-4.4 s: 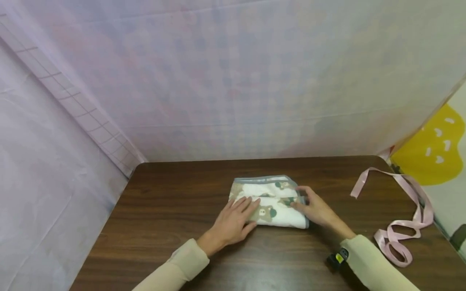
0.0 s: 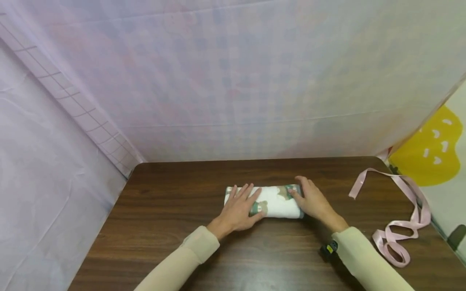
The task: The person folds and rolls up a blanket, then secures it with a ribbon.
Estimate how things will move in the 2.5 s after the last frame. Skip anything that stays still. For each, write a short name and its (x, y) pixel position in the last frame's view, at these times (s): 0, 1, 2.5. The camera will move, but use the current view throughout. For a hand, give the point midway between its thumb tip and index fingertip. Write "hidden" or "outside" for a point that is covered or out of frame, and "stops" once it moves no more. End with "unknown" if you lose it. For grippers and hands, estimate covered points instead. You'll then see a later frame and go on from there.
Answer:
white bear-print blanket: (264, 202) (263, 200) (262, 185)
left hand: (268, 199) (259, 198) (257, 183)
right hand: (296, 183) (279, 199) (281, 184)

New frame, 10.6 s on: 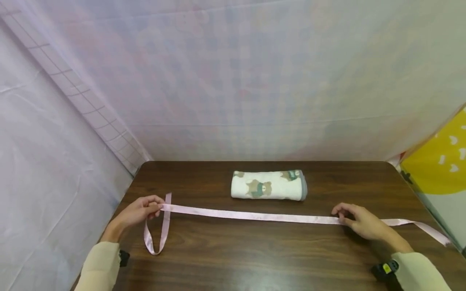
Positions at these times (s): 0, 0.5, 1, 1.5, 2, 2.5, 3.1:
pink satin ribbon: (266, 217) (272, 213) (277, 216) (272, 217) stops
left hand: (172, 205) (163, 205) (149, 203) (147, 206) (153, 204) (196, 190) (247, 183)
right hand: (339, 214) (369, 211) (376, 212) (355, 202) (363, 204) (316, 193) (287, 186)

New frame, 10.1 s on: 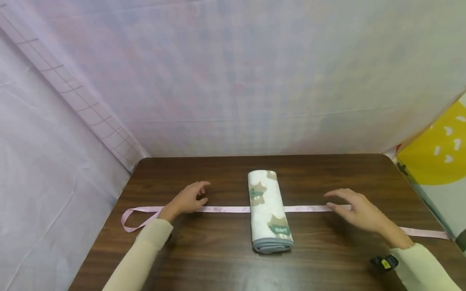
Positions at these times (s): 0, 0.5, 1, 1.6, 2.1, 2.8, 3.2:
left hand: (216, 190) (196, 201) (194, 197) (196, 193) stops
right hand: (331, 200) (341, 204) (344, 203) (345, 195) (351, 180) (328, 166) (303, 163)

